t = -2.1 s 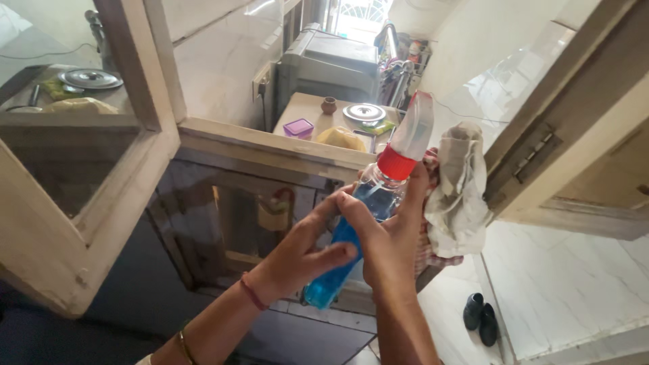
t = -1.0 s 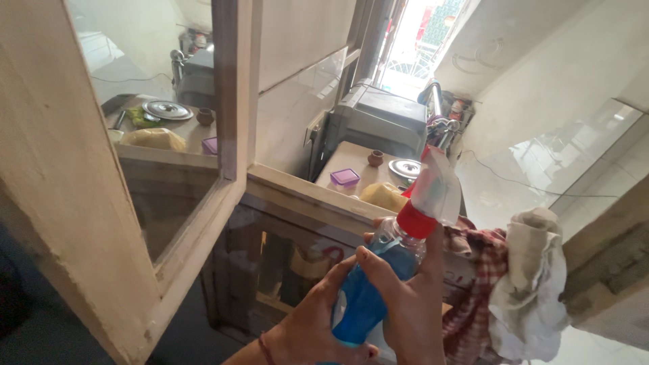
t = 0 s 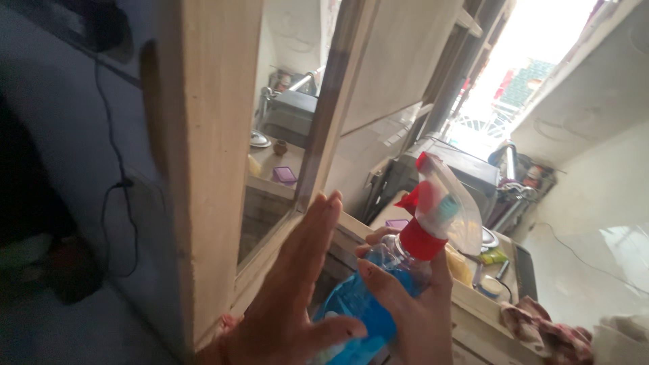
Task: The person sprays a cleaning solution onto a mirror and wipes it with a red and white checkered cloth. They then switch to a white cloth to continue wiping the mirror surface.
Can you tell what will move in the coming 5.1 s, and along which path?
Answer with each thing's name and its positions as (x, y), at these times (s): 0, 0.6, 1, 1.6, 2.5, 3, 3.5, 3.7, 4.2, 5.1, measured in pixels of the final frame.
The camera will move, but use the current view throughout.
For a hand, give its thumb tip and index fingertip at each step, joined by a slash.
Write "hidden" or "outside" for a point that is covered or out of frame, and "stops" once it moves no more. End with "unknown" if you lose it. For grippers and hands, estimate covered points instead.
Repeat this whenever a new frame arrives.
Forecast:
blue spray bottle with red trigger: (393, 279) (319, 258) (296, 245) (275, 230) (261, 198) (245, 181) (267, 168) (275, 162) (286, 171) (332, 299)
wood-framed mirror shutter: (284, 132) (233, 69) (242, 62) (241, 59) (246, 42) (256, 51) (277, 64) (265, 38) (237, 30) (237, 127)
left hand: (354, 325)/(326, 206) (272, 267)/(233, 173) (243, 228)/(208, 147) (225, 197)/(172, 126) (243, 252)/(226, 176) (188, 227)/(173, 161) (238, 173)/(265, 154) (267, 234)/(238, 136) (265, 237)/(232, 157) (319, 282)/(306, 233)
right hand: (364, 265)/(388, 228) (297, 260)/(319, 211) (278, 234)/(298, 170) (256, 196)/(269, 143) (239, 169)/(245, 104) (213, 164)/(219, 90) (249, 139)/(262, 92) (257, 136)/(266, 87) (280, 126)/(282, 78) (306, 299)/(351, 264)

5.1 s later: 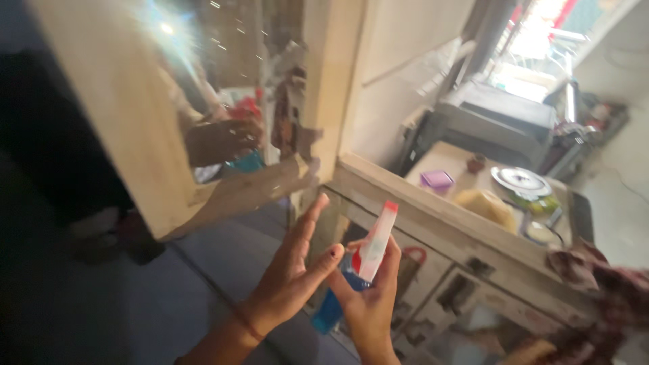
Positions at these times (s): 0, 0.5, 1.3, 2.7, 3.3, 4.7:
blue spray bottle with red trigger: (355, 269) (413, 311) outside (457, 362) (458, 364) (473, 339)
red and white checkered cloth: (603, 289) (603, 289) (603, 289) (603, 289) (603, 289) (590, 219)
white cloth: hidden (573, 343) (573, 343) (573, 343) (573, 343) outside
left hand: (339, 252)/(321, 199) (422, 330)/(424, 294) outside/(471, 362) outside/(458, 352) outside/(452, 355) (606, 267)/(587, 260)
right hand: (326, 269)/(373, 230) (382, 316)/(429, 292) outside/(482, 364) outside outside (635, 239)/outside

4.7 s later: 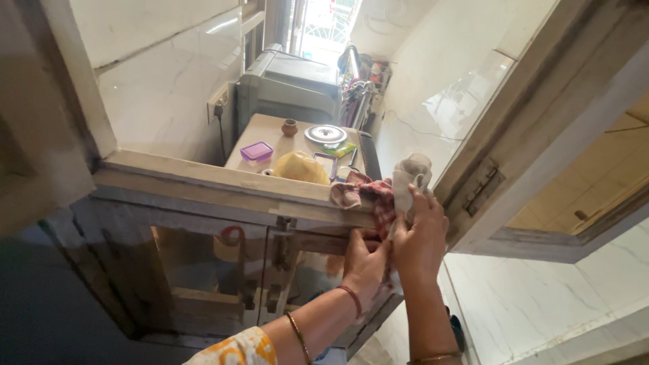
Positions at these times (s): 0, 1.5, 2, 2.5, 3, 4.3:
red and white checkered cloth: (375, 208) (347, 207) (314, 187) (317, 204) (290, 211) (266, 190)
white cloth: (410, 188) (388, 240) (379, 241) (346, 245) stops
left hand: (393, 239)/(383, 236) (342, 135)/(352, 128) (293, 114)/(298, 90) (305, 124)/(317, 114) (309, 155)/(313, 127) (266, 193)/(265, 163)
right hand: (401, 216)/(413, 186) (391, 229)/(405, 211) (385, 221)/(408, 206) (354, 201)/(385, 168) (301, 187)/(324, 150) (241, 218)/(273, 155)

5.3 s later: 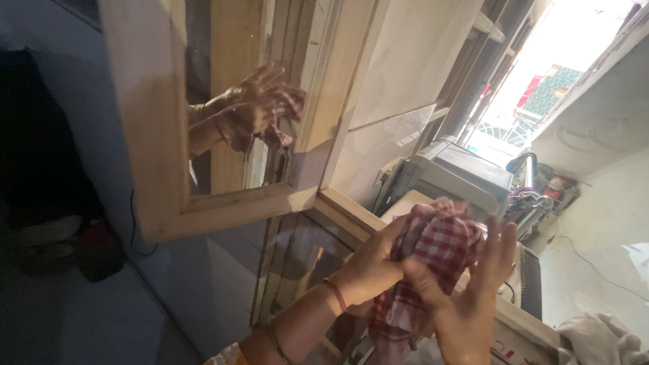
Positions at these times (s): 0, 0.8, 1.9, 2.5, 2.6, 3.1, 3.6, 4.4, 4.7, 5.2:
red and white checkered cloth: (431, 264) (397, 236) (327, 47) (275, 68) (278, 67) (278, 72) (258, 103) (236, 81) (260, 64) (231, 110)
wood-framed mirror shutter: (248, 86) (248, 86) (276, 17) (247, 12) (246, 22) (254, 34) (265, 24) (273, 25) (273, 30) (255, 33)
left hand: (420, 270)/(432, 218) (395, 252)/(405, 186) (282, 127)/(253, 48) (217, 101)/(169, 19) (201, 87)/(150, 14) (157, 50)/(124, 25) (144, 68)/(126, 34) (200, 102)/(153, 37) (211, 110)/(199, 60) (195, 113)/(179, 55)
right hand: (410, 264)/(489, 218) (395, 246)/(440, 220) (329, 42)/(371, 28) (286, 65)/(297, 34) (285, 60)/(303, 25) (287, 80)/(300, 34) (258, 124)/(267, 94) (240, 106)/(236, 66) (262, 50)/(252, 35) (225, 117)/(216, 91)

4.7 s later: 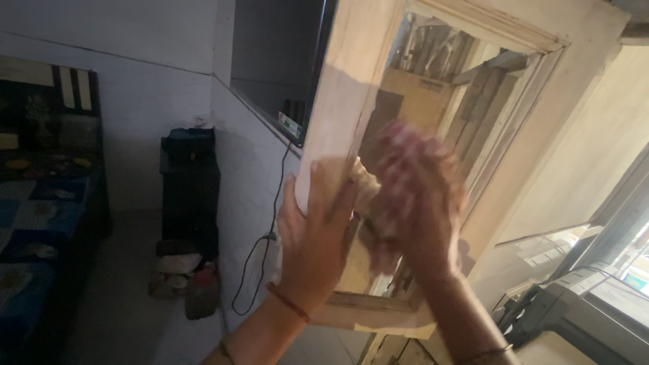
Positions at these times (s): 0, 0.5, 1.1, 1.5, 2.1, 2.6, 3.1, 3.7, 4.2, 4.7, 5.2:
red and white checkered cloth: (404, 182) (369, 222) (388, 203) (370, 211) (353, 204) (426, 126) (339, 249) (356, 176) (378, 177) (371, 208) (415, 131)
wood-framed mirror shutter: (431, 162) (409, 160) (406, 157) (409, 158) (408, 160) (401, 159) (406, 162) (410, 149) (424, 137) (420, 132) (423, 126)
left hand: (351, 218)/(353, 178) (337, 221)/(339, 176) (339, 213)/(320, 169) (350, 217)/(325, 168) (349, 227)/(321, 169) (342, 227)/(322, 173) (343, 227)/(318, 171) (341, 234)/(316, 173) (366, 234)/(335, 173) (378, 242)/(344, 179) (382, 248)/(357, 184)
right hand: (409, 172)/(398, 156) (362, 226)/(360, 204) (391, 196)/(391, 175) (368, 208)/(361, 185) (345, 217)/(343, 189) (411, 158)/(447, 107) (325, 250)/(328, 222) (352, 186)/(360, 161) (369, 189)/(390, 160) (339, 216)/(340, 197) (418, 150)/(419, 117)

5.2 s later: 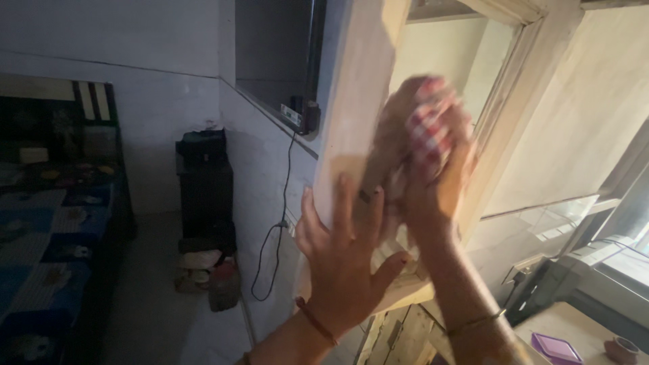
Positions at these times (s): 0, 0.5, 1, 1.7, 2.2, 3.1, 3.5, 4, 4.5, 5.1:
red and white checkered cloth: (431, 132) (406, 208) (431, 160) (426, 207) (420, 159) (443, 190) (432, 120) (398, 154) (412, 93) (419, 103)
wood-framed mirror shutter: (441, 127) (437, 137) (438, 134) (429, 130) (436, 143) (435, 137) (437, 133) (445, 131) stops
left hand: (405, 258)/(374, 191) (409, 251)/(363, 191) (411, 254)/(361, 192) (406, 254)/(353, 190) (407, 263)/(354, 199) (407, 261)/(357, 191) (409, 265)/(359, 190) (410, 260)/(355, 191) stops
right hand: (434, 151)/(435, 118) (395, 217)/(414, 196) (423, 167)/(455, 149) (405, 214)/(439, 199) (403, 167)/(420, 151) (437, 199)/(447, 185) (417, 144)/(452, 106) (369, 173)/(407, 140) (404, 129)/(424, 82) (415, 125)/(440, 77)

